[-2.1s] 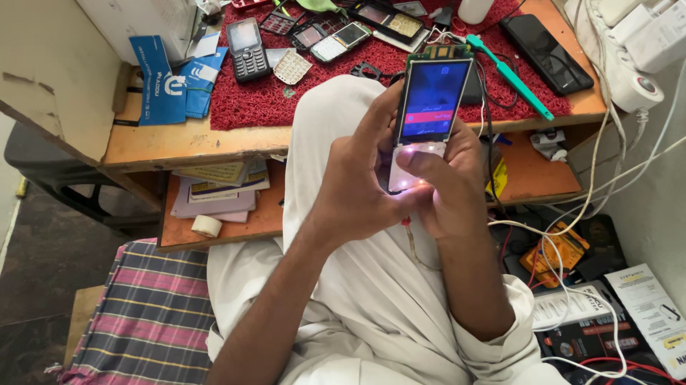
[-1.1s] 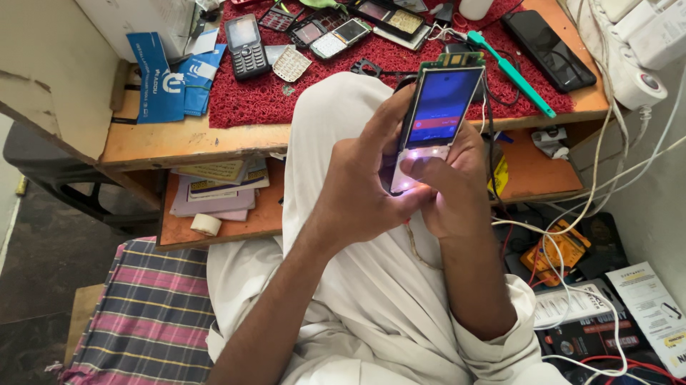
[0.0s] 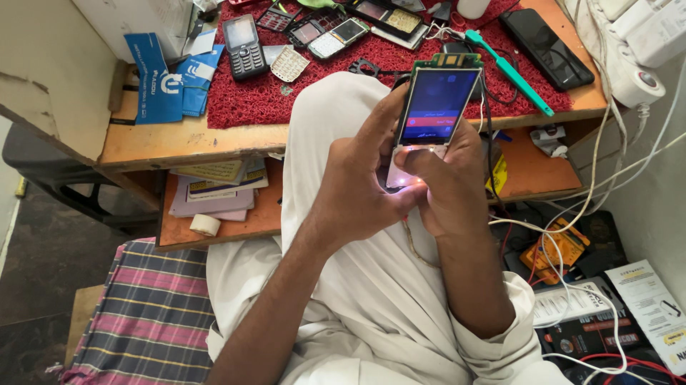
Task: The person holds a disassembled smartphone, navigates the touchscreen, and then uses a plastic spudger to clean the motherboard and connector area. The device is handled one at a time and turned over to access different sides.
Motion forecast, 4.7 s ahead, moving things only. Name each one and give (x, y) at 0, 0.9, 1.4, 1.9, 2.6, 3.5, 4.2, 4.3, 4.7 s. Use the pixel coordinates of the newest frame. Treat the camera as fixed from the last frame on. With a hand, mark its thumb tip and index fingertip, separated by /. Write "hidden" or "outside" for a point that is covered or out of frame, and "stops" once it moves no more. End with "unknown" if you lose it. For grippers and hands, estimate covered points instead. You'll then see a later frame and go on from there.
right hand: (404, 153)/(412, 124) (406, 153)/(412, 129) (404, 156)/(411, 129) (418, 160)/(412, 130) (446, 157)/(419, 120) (445, 156)/(416, 117) (443, 157)/(416, 117) (433, 161)/(418, 117) (425, 160)/(418, 120)

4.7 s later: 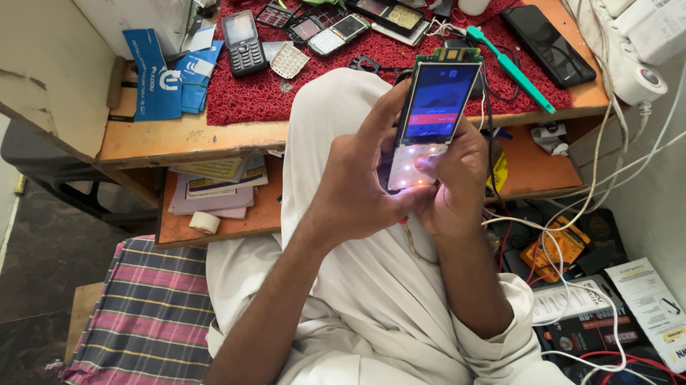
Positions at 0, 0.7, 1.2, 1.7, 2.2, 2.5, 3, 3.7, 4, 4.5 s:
right hand: (427, 158)/(421, 118) (417, 162)/(422, 119) (414, 163)/(417, 120) (415, 163)/(418, 120) (416, 159)/(416, 116) (412, 157)/(415, 114) (428, 159)/(418, 111) (437, 159)/(419, 114) (433, 161)/(419, 113) (415, 163)/(419, 115)

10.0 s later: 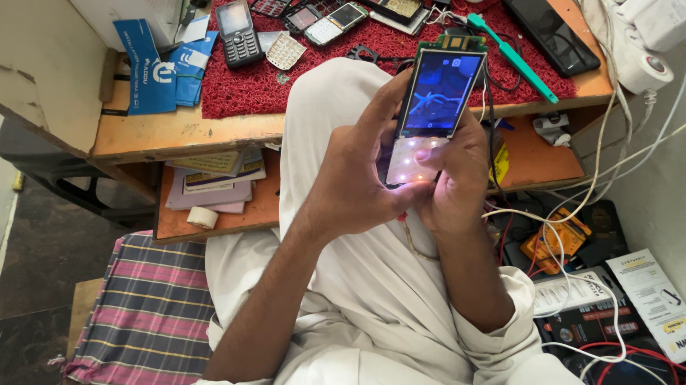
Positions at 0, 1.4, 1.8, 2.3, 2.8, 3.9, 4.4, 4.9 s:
right hand: (427, 153)/(420, 111) (436, 152)/(423, 100) (447, 153)/(422, 101) (446, 144)/(423, 104) (447, 145)/(423, 102) (449, 159)/(422, 110) (447, 161)/(423, 105) (435, 152)/(420, 113)

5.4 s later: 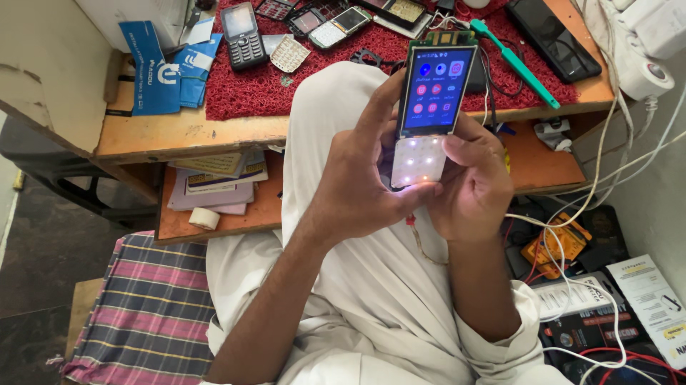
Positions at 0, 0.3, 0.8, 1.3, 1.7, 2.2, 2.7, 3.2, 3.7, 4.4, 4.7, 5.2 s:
disassembled phone with lit screen and keypad board: (431, 113) (435, 117) (445, 136) (439, 128) (432, 117) (427, 115) (423, 116) (431, 112) (441, 114) (433, 122) (429, 124) (428, 125)
black phone back housing: hidden hidden hidden (483, 125) (493, 74) (403, 45) (388, 58) stops
charging cable with red connector: (421, 250) (423, 256) (415, 272) (420, 269) (423, 267) (420, 269) (418, 267) (421, 267) (431, 267) (411, 223) stops
left hand: (436, 186)/(402, 71) (439, 194)/(405, 74) (440, 223)/(424, 88) (437, 215)/(411, 79) (439, 205)/(402, 73) (438, 200)/(404, 62) (438, 195)/(399, 61) (427, 185)/(396, 79) (403, 186)/(392, 129) (392, 187)/(387, 142) stops
right hand: (461, 139)/(422, 114) (475, 129)/(426, 117) (478, 160)/(429, 130) (497, 141)/(459, 109) (512, 98)/(483, 76) (438, 41)/(413, 32) (455, 163)/(430, 121) (452, 134)/(438, 123) (447, 167)/(439, 113) (430, 155)/(434, 123) (426, 156)/(427, 126) (439, 160)/(416, 118)

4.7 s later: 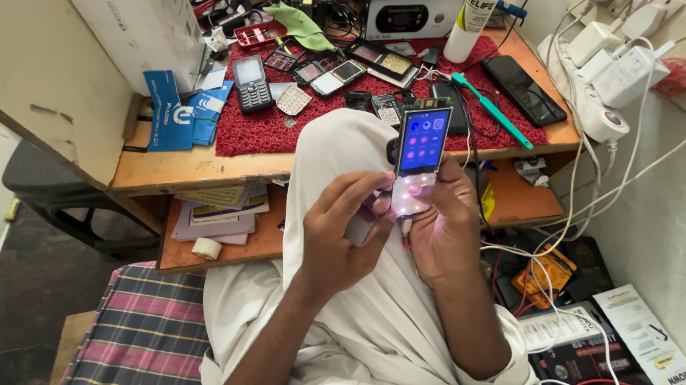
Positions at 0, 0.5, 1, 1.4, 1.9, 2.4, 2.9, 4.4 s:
disassembled phone with lit screen and keypad board: (420, 160) (419, 161) (418, 160) (418, 162) (427, 160) (434, 162) (432, 164) (409, 177)
charging cable with red connector: (408, 246) (410, 246) (411, 245) (411, 246) (422, 273) (424, 278) (424, 281) hidden
left hand: (389, 212)/(385, 175) (389, 211)/(385, 175) (389, 210)/(384, 174) (388, 213)/(384, 176) (395, 208)/(385, 169) (401, 205)/(390, 164) (399, 202)/(390, 161) (370, 175)/(392, 160)
right hand: (419, 187)/(419, 162) (429, 191)/(409, 155) (438, 191)/(406, 157) (437, 192)/(411, 160) (458, 183)/(421, 162) (468, 190)/(427, 160) (464, 193)/(433, 161) (428, 196)/(418, 176)

